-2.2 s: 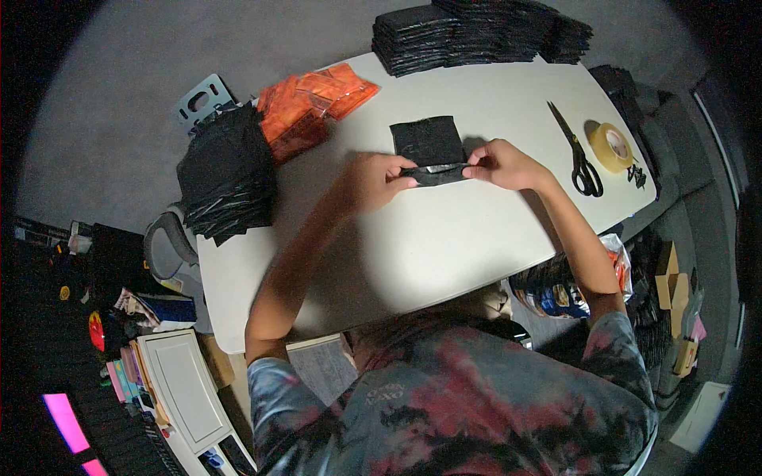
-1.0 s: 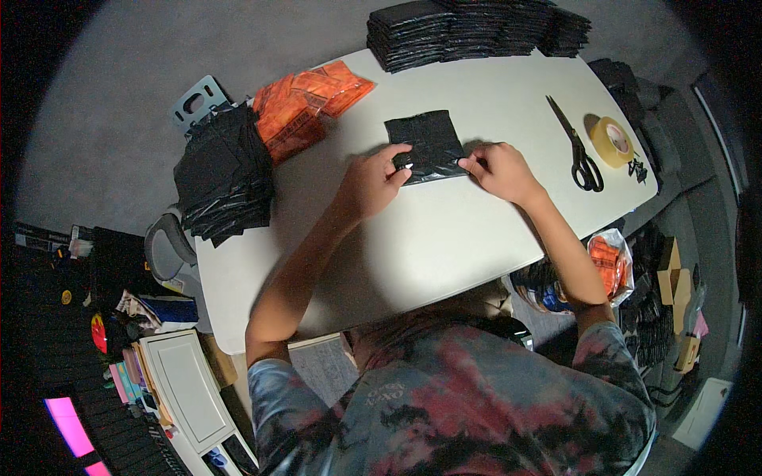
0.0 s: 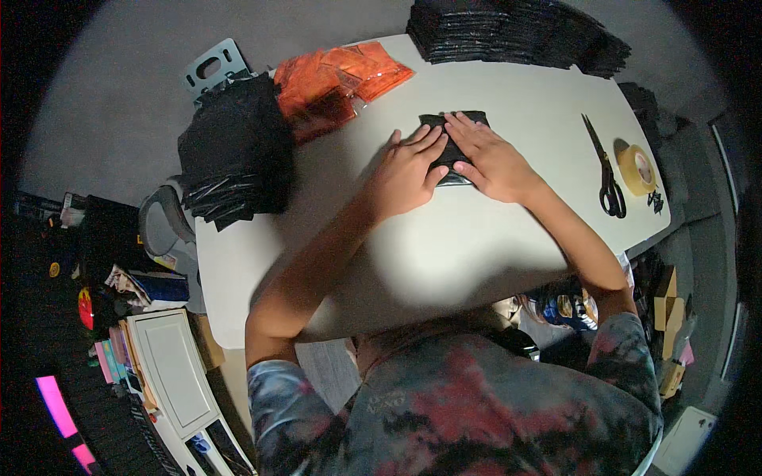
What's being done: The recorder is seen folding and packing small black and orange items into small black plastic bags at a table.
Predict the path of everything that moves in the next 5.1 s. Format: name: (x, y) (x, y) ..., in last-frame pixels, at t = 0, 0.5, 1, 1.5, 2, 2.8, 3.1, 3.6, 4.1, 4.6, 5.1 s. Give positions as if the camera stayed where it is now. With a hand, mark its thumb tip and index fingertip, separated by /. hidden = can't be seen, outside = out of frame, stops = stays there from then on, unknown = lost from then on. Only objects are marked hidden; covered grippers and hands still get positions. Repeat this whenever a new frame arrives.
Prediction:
left hand: (440, 169)/(440, 132) (442, 164)/(436, 130) (440, 165)/(439, 134) (435, 165)/(437, 134) (454, 160)/(449, 121) (435, 167)/(436, 127) (433, 169)/(436, 132) (426, 170)/(436, 133) (432, 174)/(436, 133) (428, 169)/(437, 134) (400, 213)/(415, 174)
right hand: (456, 165)/(452, 125) (453, 170)/(450, 125) (462, 163)/(457, 120) (467, 166)/(461, 128) (463, 165)/(459, 124) (475, 166)/(465, 127) (489, 174)/(476, 133) (489, 175)/(476, 133) (488, 176)/(476, 135) (491, 174)/(477, 136) (491, 170)/(475, 131)

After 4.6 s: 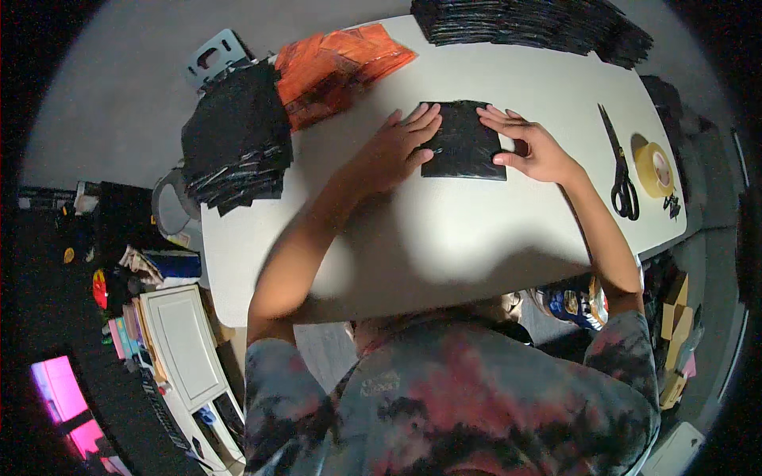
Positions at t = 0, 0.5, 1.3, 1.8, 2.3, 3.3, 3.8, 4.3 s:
piece of clear tape: hidden hidden hidden hidden (312, 318) (485, 121) (484, 105) (493, 114)
left hand: (429, 154)/(440, 117) (382, 204)/(397, 165) (337, 322)/(346, 315) (324, 324)/(330, 322) (319, 331)/(322, 333) (473, 167)/(468, 126) (474, 166)/(469, 114) (470, 157)/(466, 124)
right hand: (495, 162)/(481, 121) (496, 157)/(480, 115) (504, 151)/(488, 113) (496, 165)/(484, 121) (492, 167)/(480, 123) (503, 124)/(501, 90) (503, 118)/(505, 116) (493, 128)/(493, 111)

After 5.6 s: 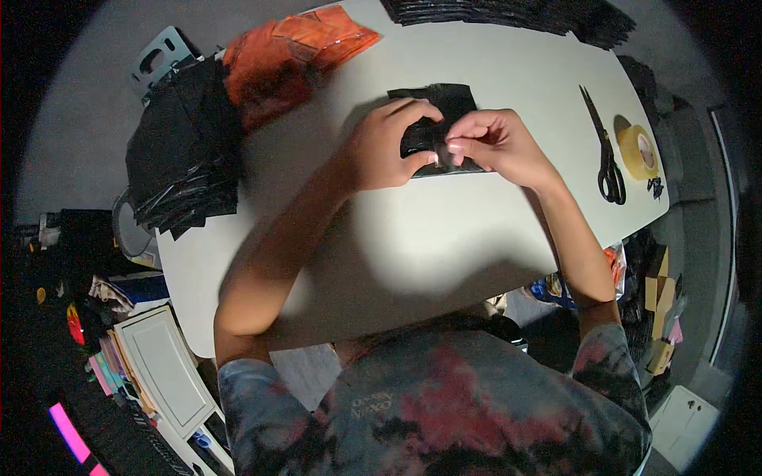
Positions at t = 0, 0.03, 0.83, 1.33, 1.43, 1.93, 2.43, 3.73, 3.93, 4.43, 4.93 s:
piece of clear tape: (443, 154) (441, 150) (447, 138) (446, 138) (444, 139) stops
right hand: (451, 147)/(448, 145) (451, 146)/(449, 144) (464, 140)/(462, 133) (462, 139)/(460, 132) (460, 139)/(459, 131) (457, 143)/(457, 133) (459, 139)/(458, 129) (456, 140)/(457, 140) (459, 139)/(459, 140) (459, 142)/(460, 142) (457, 144)/(457, 136)

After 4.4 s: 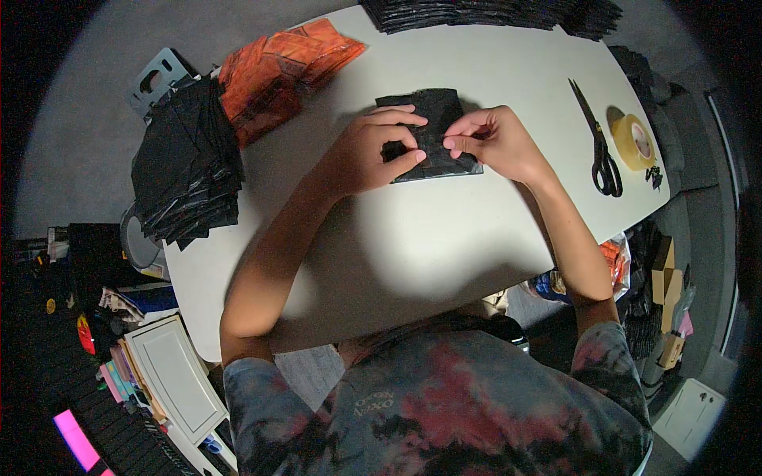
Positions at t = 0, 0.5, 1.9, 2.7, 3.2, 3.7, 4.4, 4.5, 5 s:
small black plastic mailer bag: (427, 134) (427, 135) (428, 135) (421, 136) (416, 135) (442, 143) (423, 150) (423, 153) (423, 146)
left hand: (416, 157)/(409, 151) (417, 165)/(408, 147) (415, 167)/(423, 146) (382, 105)/(396, 91) (370, 85)/(395, 74) (372, 81)/(368, 56) (425, 202)/(397, 109) (425, 204)/(397, 111) (413, 201)/(385, 111)
right hand: (447, 144)/(449, 144) (446, 147)/(446, 138) (452, 167)/(452, 145) (439, 169)/(434, 148) (433, 169)/(444, 147) (459, 107)/(469, 96) (414, 183)/(398, 116) (413, 185)/(398, 118) (426, 151)/(412, 92)

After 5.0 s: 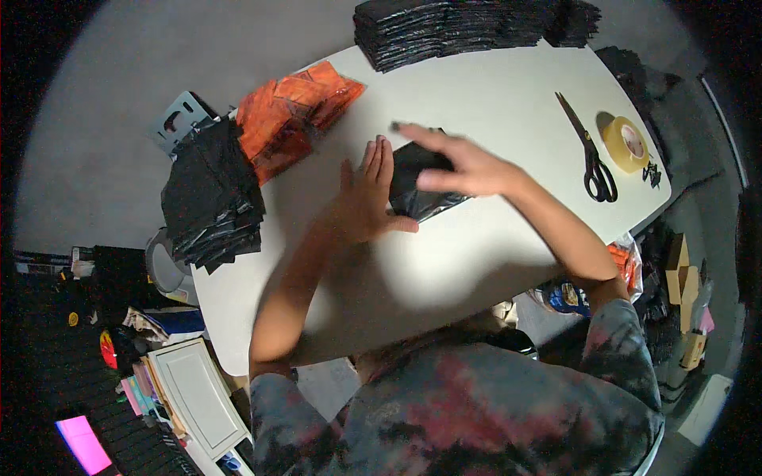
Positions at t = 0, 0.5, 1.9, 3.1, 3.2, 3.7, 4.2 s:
small black plastic mailer bag: (425, 176) (426, 174) (394, 15) stops
left hand: (419, 228)/(387, 147) (410, 173)/(389, 142) (440, 4)/outside (445, 13)/outside (449, 10)/outside outside (328, 114)/(306, 109)
right hand: (424, 182)/(409, 128) (465, 113)/(477, 134) (477, 88)/(477, 113) (477, 85)/(475, 112) (478, 85)/(475, 112) (479, 83)/(476, 112) (482, 81)/(480, 107)

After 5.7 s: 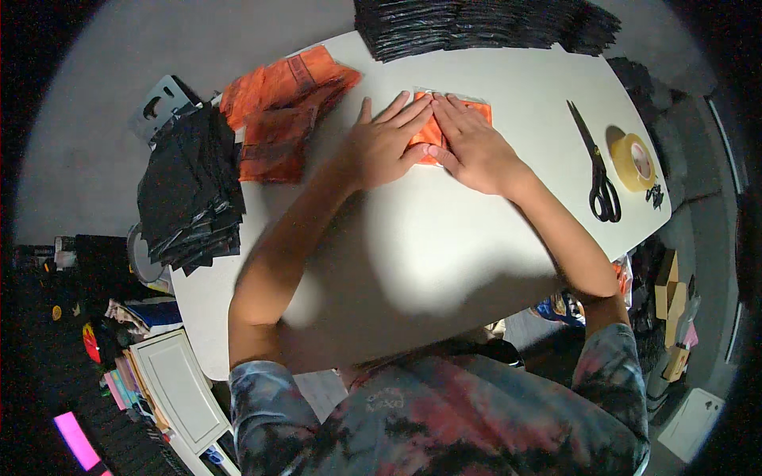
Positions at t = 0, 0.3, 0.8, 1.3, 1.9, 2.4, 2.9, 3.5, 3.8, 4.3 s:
orange item in clear packet: (450, 129) (448, 149) (428, 163) (458, 139) (459, 139) (458, 139) (457, 138) (457, 137) (440, 132) (428, 126)
left hand: (423, 149)/(428, 105) (387, 103)/(388, 76) (375, 98)/(386, 87) (420, 135)/(422, 104) (423, 173)/(426, 104) (408, 183)/(433, 178) (408, 185)/(424, 182) (415, 162)/(424, 150) (409, 158)/(413, 136) (404, 165)/(407, 139)
right hand: (430, 147)/(440, 101) (464, 136)/(480, 135) (413, 195)/(408, 141) (427, 163)/(432, 105) (428, 164)/(432, 106) (433, 148)/(430, 105) (426, 168)/(426, 107) (422, 174)/(426, 106) (466, 152)/(455, 118) (477, 168)/(458, 131)

